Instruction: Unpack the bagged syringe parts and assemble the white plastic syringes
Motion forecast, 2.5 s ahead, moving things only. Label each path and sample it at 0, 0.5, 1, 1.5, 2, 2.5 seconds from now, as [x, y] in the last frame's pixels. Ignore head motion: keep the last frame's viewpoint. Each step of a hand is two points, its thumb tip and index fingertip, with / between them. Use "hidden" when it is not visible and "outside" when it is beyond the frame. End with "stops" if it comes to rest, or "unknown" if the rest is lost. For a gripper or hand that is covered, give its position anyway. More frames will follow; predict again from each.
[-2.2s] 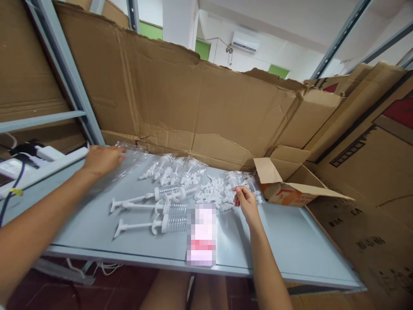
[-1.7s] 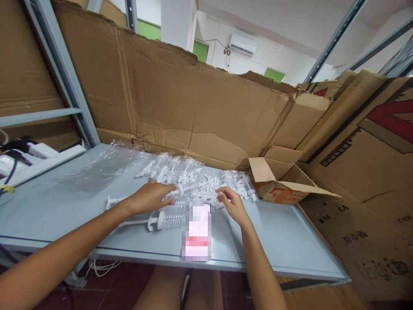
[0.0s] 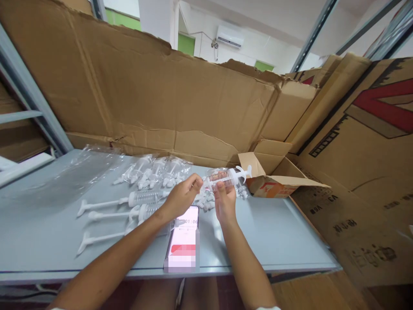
clear syringe barrel: [221, 179] [219, 181] [225, 178] [226, 179] [231, 177] [211, 200]
white syringe plunger with cap: [239, 175] [236, 175] [240, 173] [243, 175] [246, 169] [208, 177]
left hand: [203, 182]/[202, 190] [203, 181]/[201, 201] [210, 185]/[206, 195] [212, 181]/[208, 191] [208, 185]/[207, 179] [211, 183]/[219, 177]
right hand: [220, 182]/[219, 173] [220, 179]/[219, 178] [225, 177]/[223, 177] [227, 177]/[228, 174] [230, 176]/[233, 170] [216, 195]/[206, 206]

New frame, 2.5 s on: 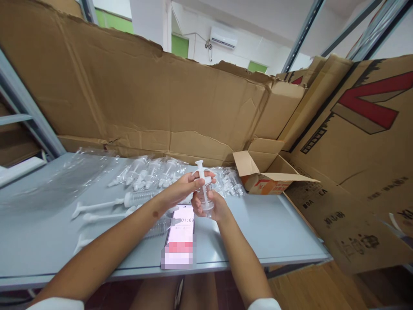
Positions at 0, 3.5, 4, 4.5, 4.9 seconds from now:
clear syringe barrel: [206, 197] [156, 175] [176, 155] [265, 198] [289, 237]
bunch of bagged syringes: [139, 175] [126, 171] [131, 173] [135, 165] [210, 168]
syringe in clear bag: [170, 173] [147, 174] [168, 160] [246, 194] [266, 217]
left hand: [205, 180]/[213, 175] [123, 153]/[125, 157] [129, 165]/[125, 169] [133, 149]/[131, 157] [197, 164]/[200, 168]
right hand: [210, 193]/[200, 204] [154, 164]/[154, 170] [175, 148]/[174, 155] [267, 192]/[257, 189] [300, 227]/[285, 220]

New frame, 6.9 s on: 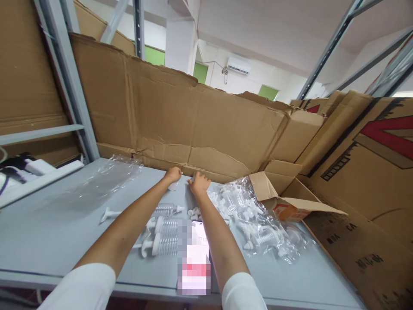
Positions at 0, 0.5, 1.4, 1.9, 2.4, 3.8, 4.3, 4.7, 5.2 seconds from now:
clear syringe barrel: [193, 181] [207, 185] stops
clear syringe barrel: [163, 210] [163, 210] [219, 179] [226, 186] [226, 187] [235, 187] [231, 189] [249, 192] [226, 189]
white syringe plunger with cap: [115, 214] [115, 214] [248, 163] [250, 175] [249, 184] [266, 191] [258, 188] [285, 197] [238, 177]
left hand: [184, 174]/[183, 172] [153, 212]/[157, 203] [213, 195]/[211, 195] [214, 195]/[208, 213] [215, 197]/[206, 207] [218, 190]/[215, 195] [218, 191]/[214, 203] [224, 209]/[219, 210] [214, 176]/[214, 165]
right hand: [190, 178]/[197, 175] [199, 190]/[202, 190] [223, 179]/[220, 177] [234, 190]/[222, 178] [228, 192]/[225, 182] [239, 194]/[237, 181] [235, 194]/[233, 182] [254, 201]/[251, 184] [226, 192]/[225, 181]

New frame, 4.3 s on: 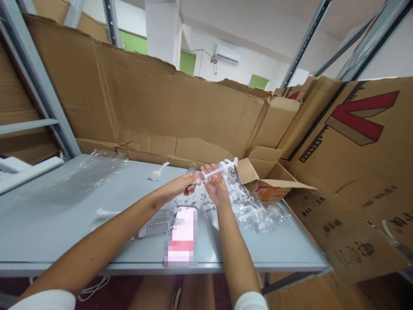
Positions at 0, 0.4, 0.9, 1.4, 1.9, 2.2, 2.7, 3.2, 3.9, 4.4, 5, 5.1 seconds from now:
clear syringe barrel: [212, 173] [228, 174] [209, 174] [194, 181] [184, 196] [192, 187] [205, 177] [205, 175] [203, 175] [200, 175] [187, 165] [187, 167]
white syringe plunger with cap: [228, 166] [247, 170] [214, 159] [193, 177] [173, 196] [163, 169] [141, 171] [140, 165] [155, 163] [150, 169] stops
left hand: [200, 175]/[196, 186] [208, 192]/[204, 194] [195, 162]/[196, 152] [184, 184]/[197, 170] [170, 201]/[173, 198] [168, 187]/[174, 179] [157, 166]/[154, 156] [153, 156]/[149, 148] [160, 162]/[158, 156] [200, 170]/[195, 156] [191, 166]/[186, 163] [191, 169]/[185, 165]
right hand: [215, 177]/[214, 166] [232, 181]/[230, 167] [208, 176]/[207, 167] [194, 189]/[196, 180] [181, 199]/[181, 195] [190, 188]/[190, 188] [205, 175]/[206, 177] [204, 177]/[204, 176] [201, 178]/[203, 175] stops

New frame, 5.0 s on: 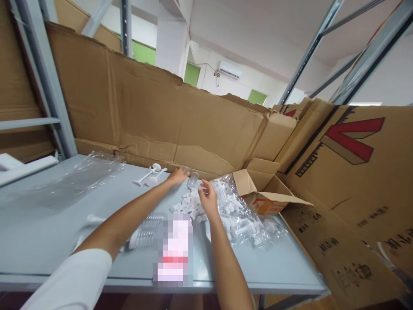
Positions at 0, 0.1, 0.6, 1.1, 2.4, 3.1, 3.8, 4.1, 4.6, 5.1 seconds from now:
clear syringe barrel: [154, 220] [154, 220] [154, 220] [177, 201] [203, 187] [202, 184] [203, 184] [202, 185] [204, 185] [215, 183]
white syringe plunger with cap: [98, 220] [98, 220] [98, 220] hidden [225, 175] [227, 177] [223, 179] [219, 181] [220, 180] [230, 181]
left hand: [189, 174]/[184, 170] [188, 177]/[183, 172] [162, 207]/[166, 201] [164, 206]/[176, 202] [190, 186]/[187, 206] [186, 181]/[183, 197] [189, 182]/[187, 197] [186, 180]/[185, 195] [190, 190]/[187, 192] [189, 201]/[187, 198]
right hand: [200, 189]/[202, 181] [199, 189]/[200, 182] [197, 190]/[195, 187] [186, 192]/[178, 195] [210, 188]/[203, 183] [205, 187]/[205, 180] [206, 185]/[205, 180] [203, 188]/[203, 182] [206, 183]/[205, 183] [217, 182]/[215, 184]

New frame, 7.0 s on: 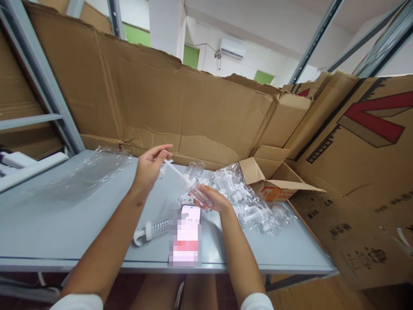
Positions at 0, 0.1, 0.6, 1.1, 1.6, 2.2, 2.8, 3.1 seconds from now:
clear syringe barrel: [201, 195] [201, 194] [209, 183] [207, 184] [201, 177] [183, 166] [181, 170] [181, 170]
white syringe plunger with cap: [178, 172] [178, 173] [166, 159] [167, 165] [169, 170] stops
clear syringe with white plunger: [148, 231] [148, 231] [148, 231] [148, 231] [148, 231] [148, 231] [148, 231] [150, 217]
right hand: [202, 184]/[191, 195] [202, 184]/[194, 194] [212, 175]/[206, 182] [210, 176]/[205, 183] [202, 184]/[200, 178] [207, 178]/[203, 176] [206, 179]/[202, 178] [201, 180]/[197, 182]

